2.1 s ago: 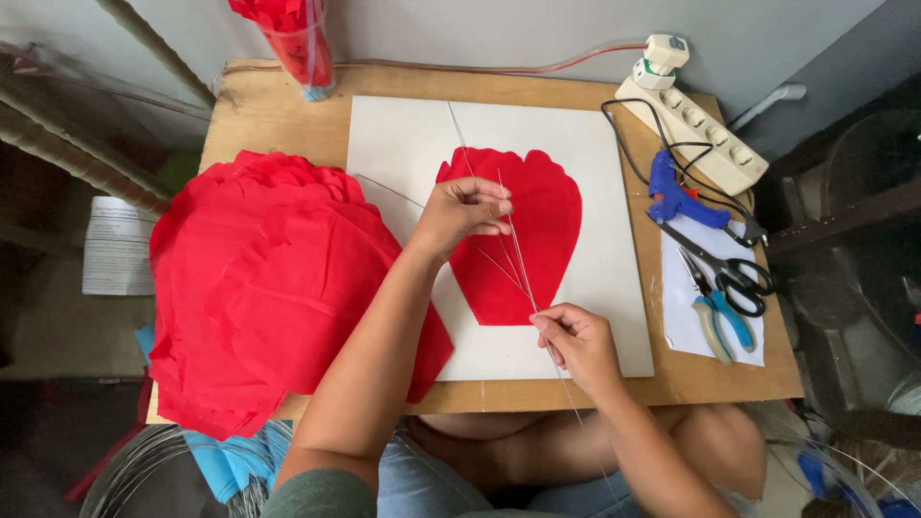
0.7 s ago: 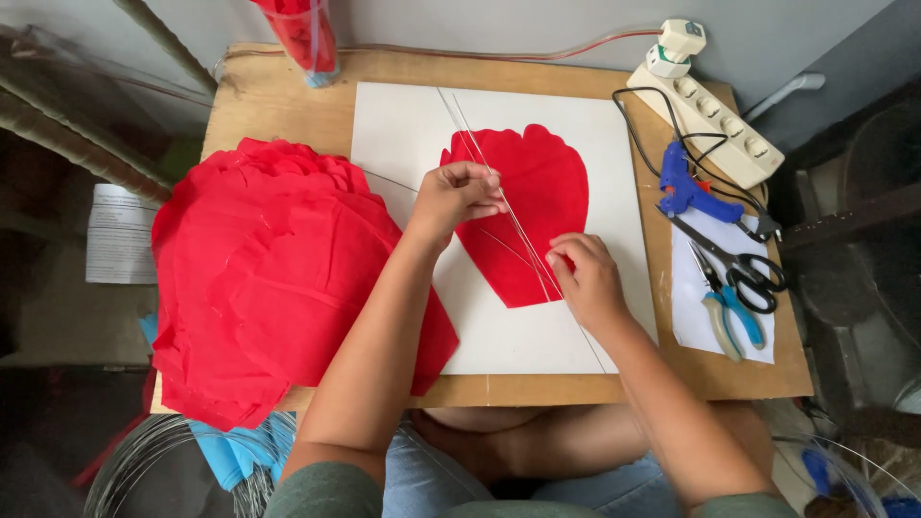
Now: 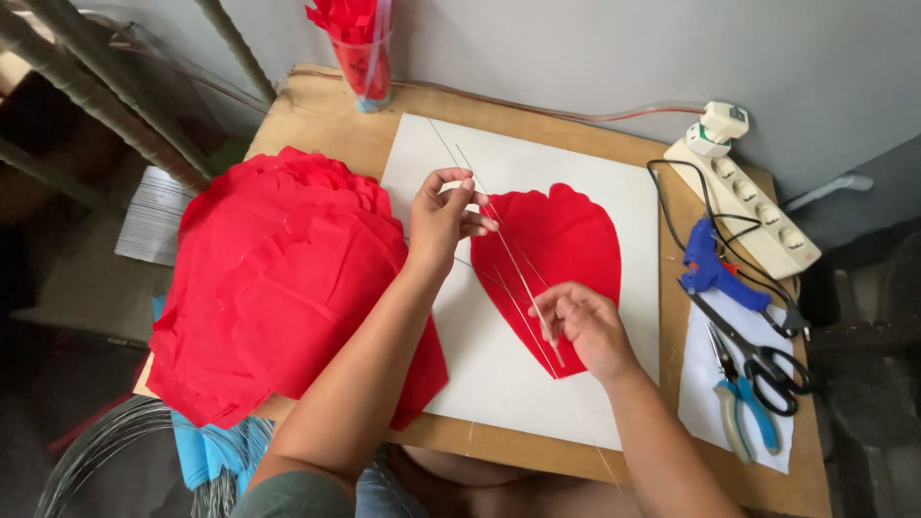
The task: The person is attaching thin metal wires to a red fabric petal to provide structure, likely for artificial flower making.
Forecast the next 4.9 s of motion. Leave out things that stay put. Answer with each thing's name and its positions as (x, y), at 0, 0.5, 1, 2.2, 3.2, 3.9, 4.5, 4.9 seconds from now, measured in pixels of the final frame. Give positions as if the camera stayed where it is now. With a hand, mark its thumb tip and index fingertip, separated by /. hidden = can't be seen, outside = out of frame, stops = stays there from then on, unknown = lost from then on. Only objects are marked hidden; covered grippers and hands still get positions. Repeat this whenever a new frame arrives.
cut length of thin wire: (501, 237) (525, 208) (533, 214) (535, 247) (543, 263) stops
long thin wire from coil: (547, 334) (554, 366) (553, 368) (550, 374) stops
left hand: (469, 183)/(471, 176) (544, 231)/(541, 225) (549, 249)/(550, 243) (536, 233)/(537, 229) (521, 214)/(522, 215) (518, 218)/(519, 218) (517, 217)/(518, 217) (534, 234)/(533, 233)
right hand: (561, 299)/(536, 298) (564, 291)/(557, 290) (562, 294)/(560, 286) (561, 307)/(557, 297) stops

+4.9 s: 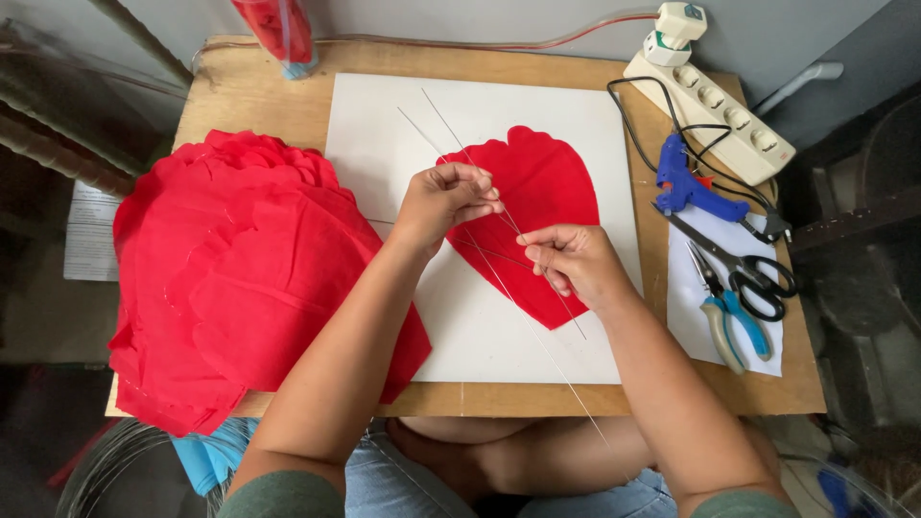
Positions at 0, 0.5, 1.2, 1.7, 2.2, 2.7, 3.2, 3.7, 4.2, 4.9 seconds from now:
cut length of thin wire: (507, 213) (502, 211) (479, 194) (478, 202) (495, 226) (547, 269) (547, 275) (547, 277) (532, 283) (564, 312)
long thin wire from coil: (530, 324) (530, 324) (531, 327) (535, 328) (596, 286) (564, 284) (556, 289) (553, 297) (536, 305) (569, 318)
left hand: (489, 180)/(489, 179) (481, 173)/(481, 173) (459, 159)/(462, 158) (464, 163)/(468, 160) (494, 186)/(498, 175) (546, 269)/(551, 267) (544, 287)/(547, 287) (524, 243)/(529, 238) (521, 209)/(526, 202) (554, 234)/(558, 230)
right hand: (530, 253)/(524, 240) (530, 251)/(523, 240) (533, 236)/(527, 247) (515, 309)/(519, 310) (575, 233)/(576, 233) (550, 235)/(551, 234) (537, 253)/(541, 248) (536, 251)/(538, 251) (520, 266)/(525, 264) (560, 232)/(545, 182)

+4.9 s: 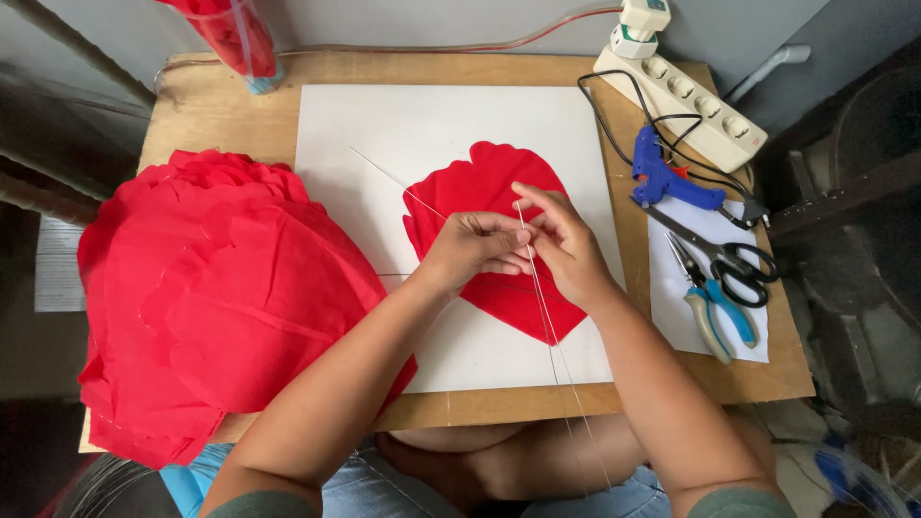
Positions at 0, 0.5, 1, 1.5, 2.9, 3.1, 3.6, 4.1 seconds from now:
cut length of thin wire: (544, 314) (549, 317) (543, 296) (529, 285) (523, 292) (523, 292) (521, 290) (517, 285)
long thin wire from coil: (550, 319) (556, 323) (553, 320) (541, 309) (533, 316) stops
left hand: (529, 235)/(533, 231) (528, 231)/(530, 229) (518, 219)/(519, 210) (493, 204)/(495, 197) stops
right hand: (535, 233)/(517, 183) (531, 232)/(509, 202) (533, 228)/(528, 211) (518, 269)/(520, 262) (513, 272)/(509, 266) stops

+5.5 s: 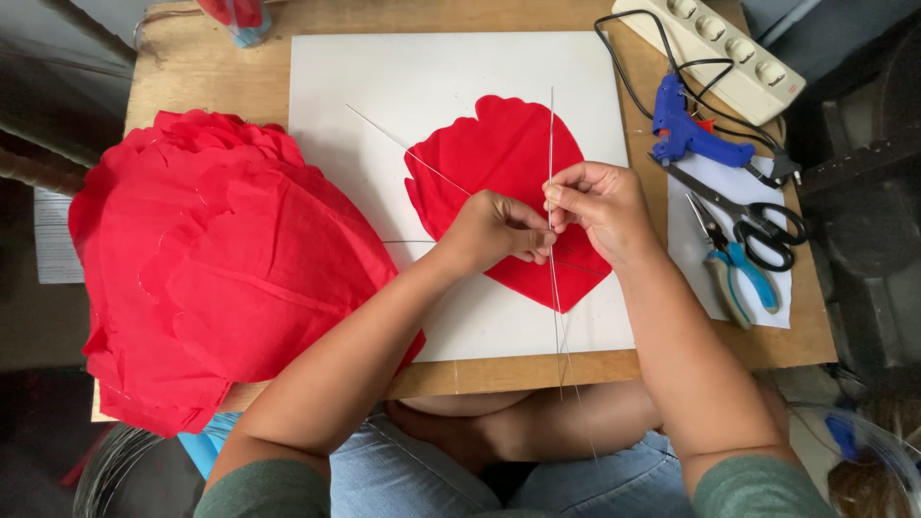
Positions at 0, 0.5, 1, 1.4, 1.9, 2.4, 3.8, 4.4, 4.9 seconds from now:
cut length of thin wire: (551, 237) (526, 203) (515, 194) (513, 192) (556, 158) (554, 157) (468, 119) (477, 124) (489, 128)
long thin wire from coil: (554, 273) (539, 243) (531, 237) (527, 239) (552, 229) (549, 230) (527, 205) (526, 211) (527, 214)
left hand: (549, 241)/(552, 237) (522, 200)/(526, 194) (514, 180)/(512, 179) (515, 179)/(513, 181) (547, 224)/(549, 221) (553, 245)/(555, 234) (509, 169)/(506, 166) (511, 174)/(507, 173) (523, 185)/(517, 182)
right hand: (549, 190)/(548, 184) (556, 193)/(557, 189) (527, 242)/(530, 233) (521, 240)/(522, 234) (549, 206)/(554, 205) (543, 201)/(549, 199) (548, 250)/(548, 244) (543, 268)/(539, 236) (538, 248)/(533, 242)

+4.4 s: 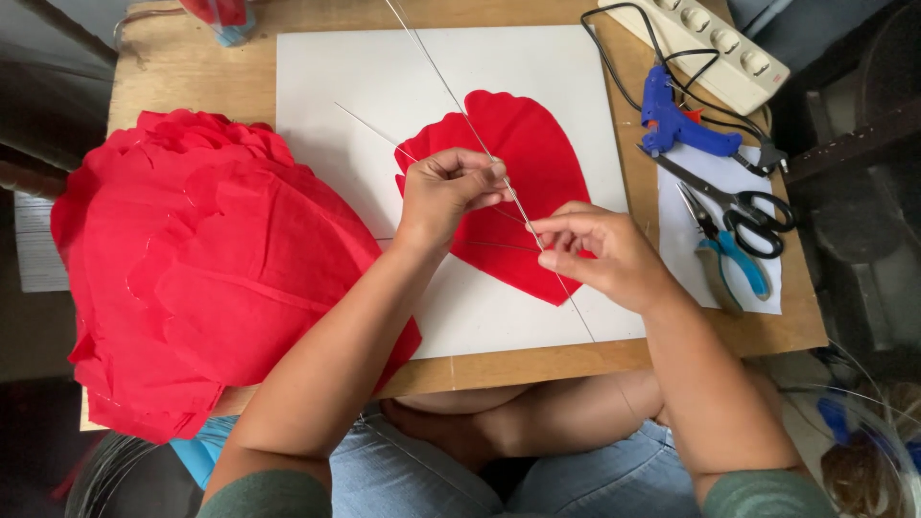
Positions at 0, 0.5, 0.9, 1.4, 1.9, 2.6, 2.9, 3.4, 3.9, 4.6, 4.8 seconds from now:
cut length of thin wire: (466, 118) (479, 123) (521, 122) (392, 285) (361, 441) (380, 495) (397, 492) (420, 462) (444, 460) (463, 450) (464, 444)
long thin wire from coil: (518, 204) (519, 208) (558, 225) (500, 347) (554, 449) (581, 470) (596, 479) (587, 441) (600, 433) (618, 415) (637, 423)
blue-handled pliers: (719, 245) (719, 245) (719, 245) (719, 245) (719, 245) (719, 245) (719, 245) (719, 245) (710, 239) (693, 470) (671, 444)
left hand: (502, 168)/(498, 167) (514, 178)/(508, 176) (558, 199)/(552, 192) (562, 393)/(543, 363) (530, 455)/(532, 454) (552, 473)/(567, 471) (567, 498)/(596, 495) (564, 450)/(582, 441) (576, 441)/(600, 443) (596, 424)/(626, 424) (615, 435)/(639, 438)
right hand: (537, 261)/(531, 230) (531, 242)/(526, 236) (571, 270)/(567, 263) (556, 402)/(558, 399) (610, 464)/(607, 468) (619, 472)/(625, 487) (618, 474)/(629, 490) (603, 430)/(613, 445) (701, 266)/(729, 262) (730, 503)/(685, 492) (700, 488)/(659, 460)

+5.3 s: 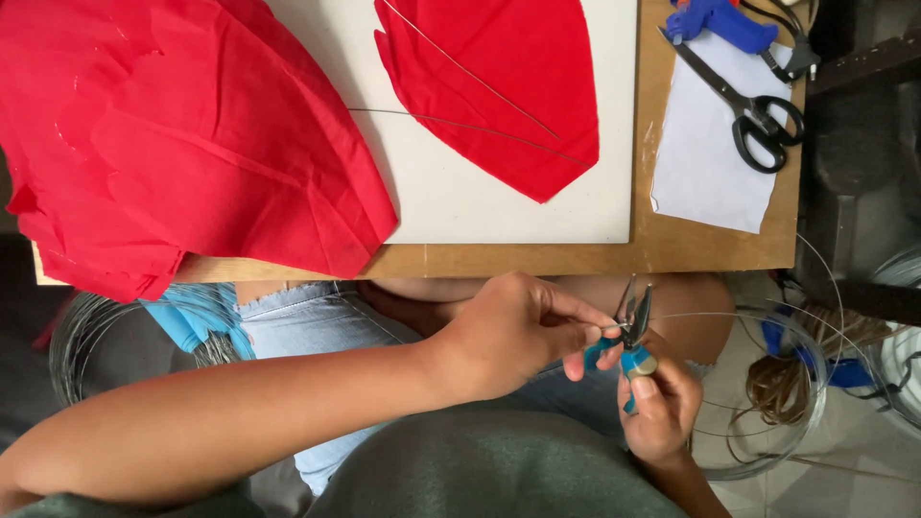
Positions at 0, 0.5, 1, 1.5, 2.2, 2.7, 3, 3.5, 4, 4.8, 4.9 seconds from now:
cut length of thin wire: (432, 342) (446, 382) (416, 381) (412, 373) (415, 371) (418, 367) (418, 368) (403, 334) (338, 280) (376, 173) (398, 190)
long thin wire from coil: (616, 327) (642, 364) (634, 368) (639, 376) (637, 365) (626, 367) (626, 353) (672, 269) (585, 250) (618, 213) (631, 226)
blue-handled pliers: (629, 345) (666, 367) (671, 371) (664, 373) (655, 373) (640, 362) (634, 347) (621, 276) (702, 246) (754, 238) (772, 240)
left hand: (600, 332)/(614, 337) (631, 372)/(644, 379) (592, 381)/(602, 409) (609, 395)/(621, 402) (594, 412)/(623, 401) (615, 382)/(596, 387) (610, 369)/(623, 352) (586, 290)/(607, 294) (480, 263)/(495, 257) (527, 207)/(544, 205) (545, 229)/(562, 225)
right hand: (640, 380)/(613, 367) (664, 401)/(677, 375) (643, 377)/(651, 351) (635, 354)/(635, 333) (643, 385)/(639, 324) (599, 343)/(613, 322) (616, 326)/(638, 333) (577, 261)/(582, 254) (652, 229)/(661, 234) (713, 226)/(725, 235) (723, 224)/(726, 232)

